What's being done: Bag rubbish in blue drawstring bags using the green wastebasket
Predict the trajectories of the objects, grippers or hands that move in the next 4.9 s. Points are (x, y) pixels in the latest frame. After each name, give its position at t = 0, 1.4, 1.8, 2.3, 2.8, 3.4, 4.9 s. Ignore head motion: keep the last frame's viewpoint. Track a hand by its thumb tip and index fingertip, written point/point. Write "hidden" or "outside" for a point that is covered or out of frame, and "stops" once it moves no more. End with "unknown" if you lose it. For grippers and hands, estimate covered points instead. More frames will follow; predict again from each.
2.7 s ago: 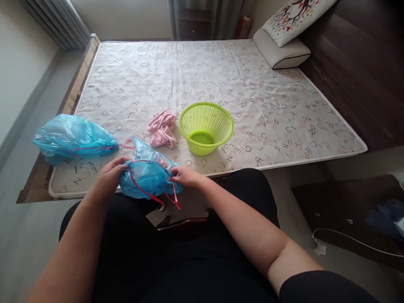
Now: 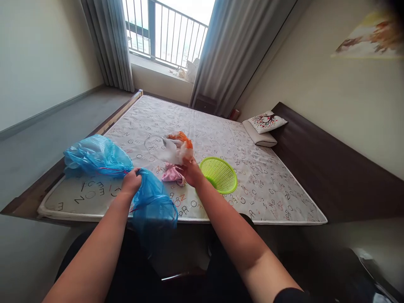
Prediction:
blue drawstring bag: (153, 209) (174, 191) (186, 190) (207, 209) stops
blue drawstring bag: (97, 157) (99, 156) (121, 173) (131, 200) (136, 202) (136, 204) (136, 206)
orange and white plastic bag: (175, 148) (166, 154) stops
left hand: (141, 177)/(143, 171) (121, 167)/(123, 167) (127, 185)/(121, 181) (126, 223)/(116, 216) (156, 229)/(152, 229) (156, 225)/(151, 220) (156, 224)/(151, 223)
right hand: (181, 159)/(181, 156) (195, 219)/(194, 205) (178, 213)/(172, 209) (144, 229)/(147, 230) (157, 231)/(160, 226) (164, 225)/(162, 214) (168, 223)/(169, 224)

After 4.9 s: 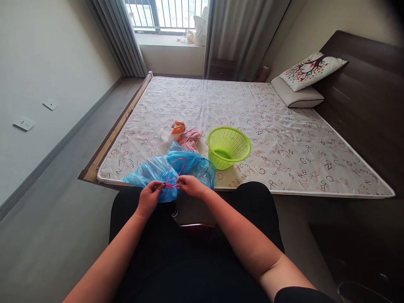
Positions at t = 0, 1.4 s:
left hand: (165, 185)/(163, 185) (150, 180)/(153, 183)
right hand: (176, 185)/(177, 186) (185, 184)/(183, 186)

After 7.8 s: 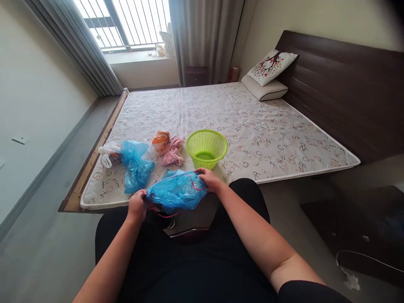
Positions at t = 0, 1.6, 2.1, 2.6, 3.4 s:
blue drawstring bag: (177, 190) (129, 140) (157, 193) (167, 181) (208, 112)
right hand: (198, 178)/(193, 172) (183, 109)/(179, 114) (176, 173)/(178, 173) (187, 161)/(187, 162) (224, 93)/(229, 93)

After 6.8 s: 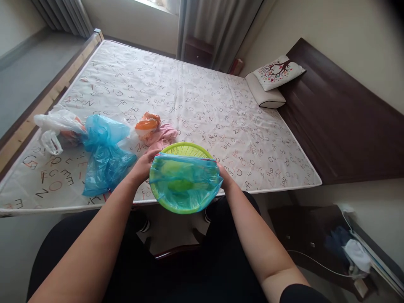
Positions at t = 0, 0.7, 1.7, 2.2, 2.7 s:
blue drawstring bag: (186, 182) (186, 187) (191, 190) stops
green plastic wastebasket: (184, 178) (186, 187) (194, 188) stops
left hand: (167, 165)/(166, 156) (171, 170)/(167, 166) (167, 173)/(174, 163) stops

